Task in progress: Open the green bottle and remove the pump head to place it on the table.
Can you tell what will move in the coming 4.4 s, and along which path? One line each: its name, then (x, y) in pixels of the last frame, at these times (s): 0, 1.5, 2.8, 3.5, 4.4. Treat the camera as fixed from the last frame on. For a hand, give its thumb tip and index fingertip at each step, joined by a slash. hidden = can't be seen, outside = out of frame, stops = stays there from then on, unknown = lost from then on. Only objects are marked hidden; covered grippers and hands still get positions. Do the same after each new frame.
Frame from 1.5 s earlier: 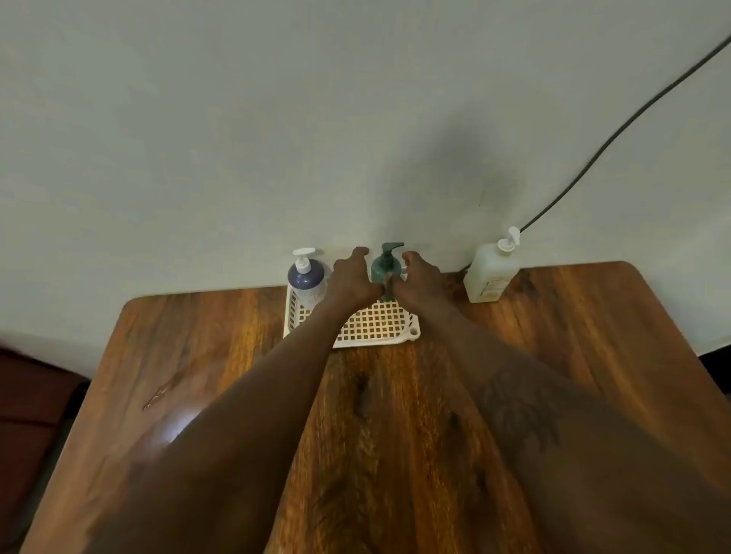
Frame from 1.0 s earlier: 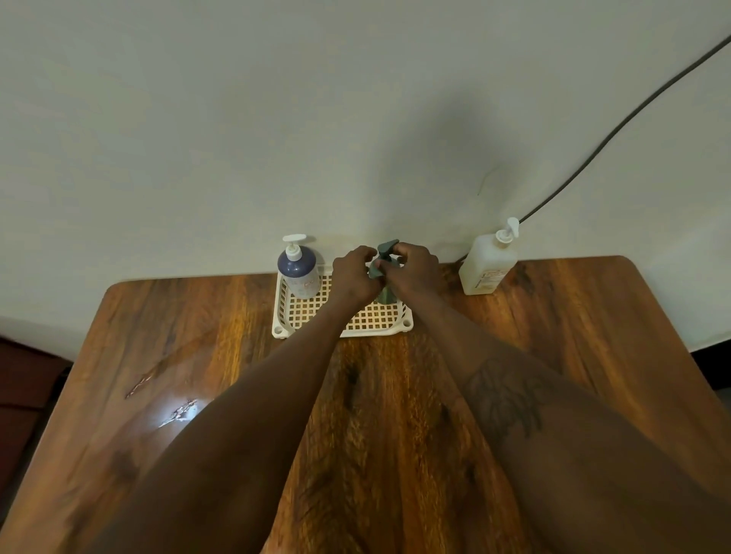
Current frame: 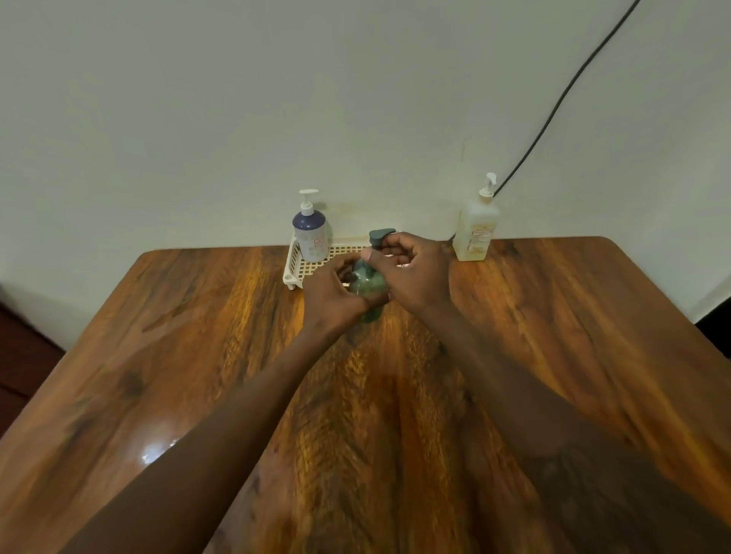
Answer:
green bottle: (369, 291) (359, 410) (353, 408) (315, 407) (312, 412)
green pump head with yellow tube: (377, 247) (363, 350) (361, 358) (382, 335) (355, 418)
left hand: (391, 296)/(365, 258) (382, 414)/(363, 363) (371, 416)/(357, 365) (326, 418)/(312, 366) (322, 429)/(312, 378)
right hand: (364, 255)/(380, 241) (350, 382)/(358, 333) (335, 385)/(356, 344) (375, 356)/(387, 320) (366, 425)/(339, 416)

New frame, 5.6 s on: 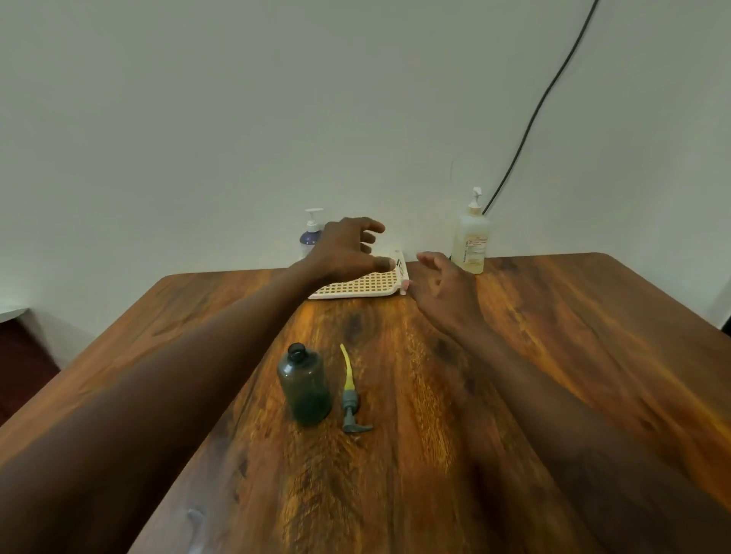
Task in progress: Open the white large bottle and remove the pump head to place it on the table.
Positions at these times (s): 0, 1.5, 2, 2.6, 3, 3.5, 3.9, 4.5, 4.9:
large white bottle: (471, 243) (456, 262) (424, 308) (387, 355) (390, 354) (394, 360) (396, 360) (399, 360) (392, 360)
white pump head with tube: (475, 206) (457, 218) (432, 238) (385, 266) (384, 261) (392, 268) (396, 272) (402, 275) (407, 245)
left hand: (402, 261)/(387, 227) (458, 260)/(446, 234) (431, 298)/(414, 270) (390, 335)/(380, 300) (395, 336)/(381, 293) (399, 343)/(386, 297) (398, 340)/(386, 300) (400, 346)/(390, 309) (395, 349)/(385, 305)
right hand: (408, 278)/(421, 253) (443, 223)/(458, 223) (408, 236)/(431, 245) (369, 277)/(387, 247) (396, 262)/(392, 257) (392, 269)/(388, 243) (370, 273)/(400, 251) (376, 279)/(401, 250) (393, 254)/(411, 194)

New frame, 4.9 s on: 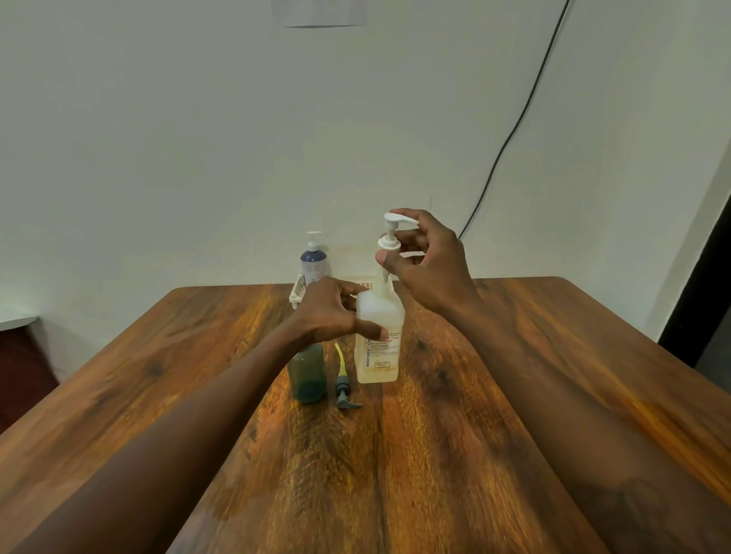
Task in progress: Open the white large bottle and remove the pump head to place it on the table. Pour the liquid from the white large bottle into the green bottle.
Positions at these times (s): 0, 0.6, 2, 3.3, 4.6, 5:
green bottle: (307, 370) (307, 370) (307, 370) (308, 363) (306, 341) (306, 342)
large white bottle: (379, 335) (381, 339) (400, 344) (386, 345) (354, 300) (355, 299)
white pump head with tube: (389, 242) (444, 194) (439, 372) (397, 374) stops
left hand: (382, 329)/(374, 300) (381, 339)/(371, 305) (401, 347)/(386, 310) (323, 367)/(306, 332) (322, 345)/(301, 305) (322, 346)/(299, 305)
right hand: (380, 253)/(394, 213) (434, 195)/(465, 172) (439, 370)/(448, 378) (365, 347)/(391, 305) (352, 316)/(350, 271) (354, 314)/(349, 270)

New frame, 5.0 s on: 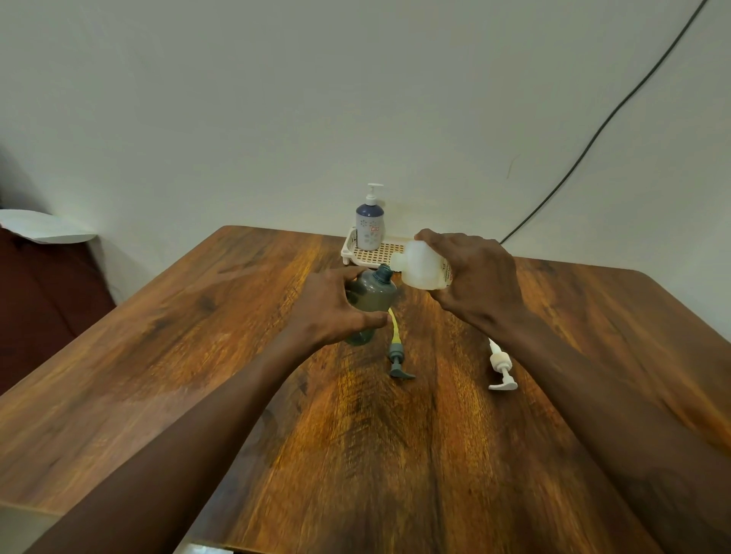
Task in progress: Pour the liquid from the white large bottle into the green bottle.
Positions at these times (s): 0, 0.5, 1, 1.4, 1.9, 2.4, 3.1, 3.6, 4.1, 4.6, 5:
left hand: (389, 311)/(365, 263) (388, 313)/(362, 262) (388, 316)/(364, 268) (389, 317)/(365, 271) (388, 318)/(366, 273) (388, 320)/(368, 272) (386, 321)/(367, 277) stops

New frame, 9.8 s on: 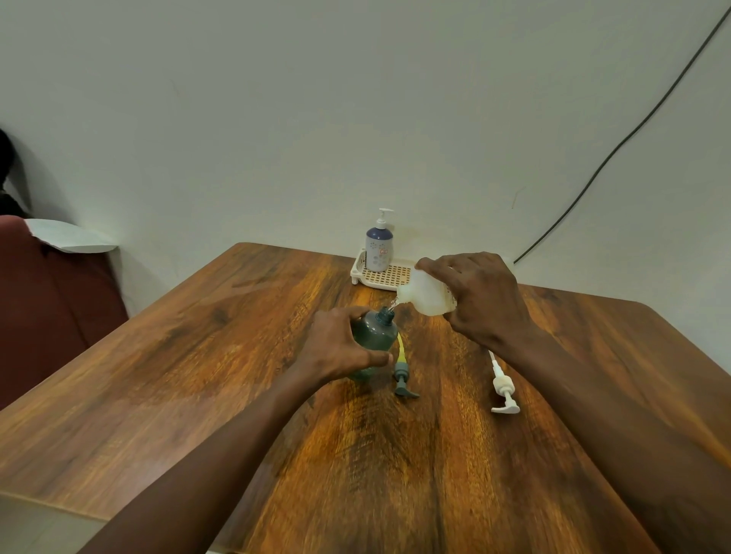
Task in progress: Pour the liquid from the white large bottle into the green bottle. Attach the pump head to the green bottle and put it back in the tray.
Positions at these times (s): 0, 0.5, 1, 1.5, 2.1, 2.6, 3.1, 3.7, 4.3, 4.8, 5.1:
green bottle: (372, 343) (372, 344) (372, 345) (373, 345) (374, 345) (374, 346) (375, 345) (378, 341) (350, 344) stops
green pump head with yellow tube: (402, 370) (402, 370) (402, 370) (402, 370) (402, 370) (402, 370) (402, 370) (402, 370) (402, 371) (384, 305) (403, 240)
large white bottle: (433, 292) (433, 294) (432, 294) (433, 295) (433, 295) (432, 299) (448, 333) (462, 336) stops
left hand: (391, 354)/(373, 308) (391, 355)/(376, 310) (390, 357)/(373, 312) (390, 356)/(375, 312) (392, 357)/(377, 313) (392, 357)/(376, 311) (395, 353)/(383, 311) (398, 351)/(382, 308) (369, 355)/(356, 310) (364, 356)/(349, 312) (368, 356)/(350, 313)
right hand: (443, 311)/(428, 263) (444, 313)/(426, 264) (444, 313)/(424, 264) (447, 316)/(425, 266) (447, 316)/(425, 267) (441, 318)/(424, 267) (425, 337)/(456, 291) (438, 327)/(479, 278) (409, 372)/(388, 364) (388, 309)/(375, 293) (399, 239)/(405, 223)

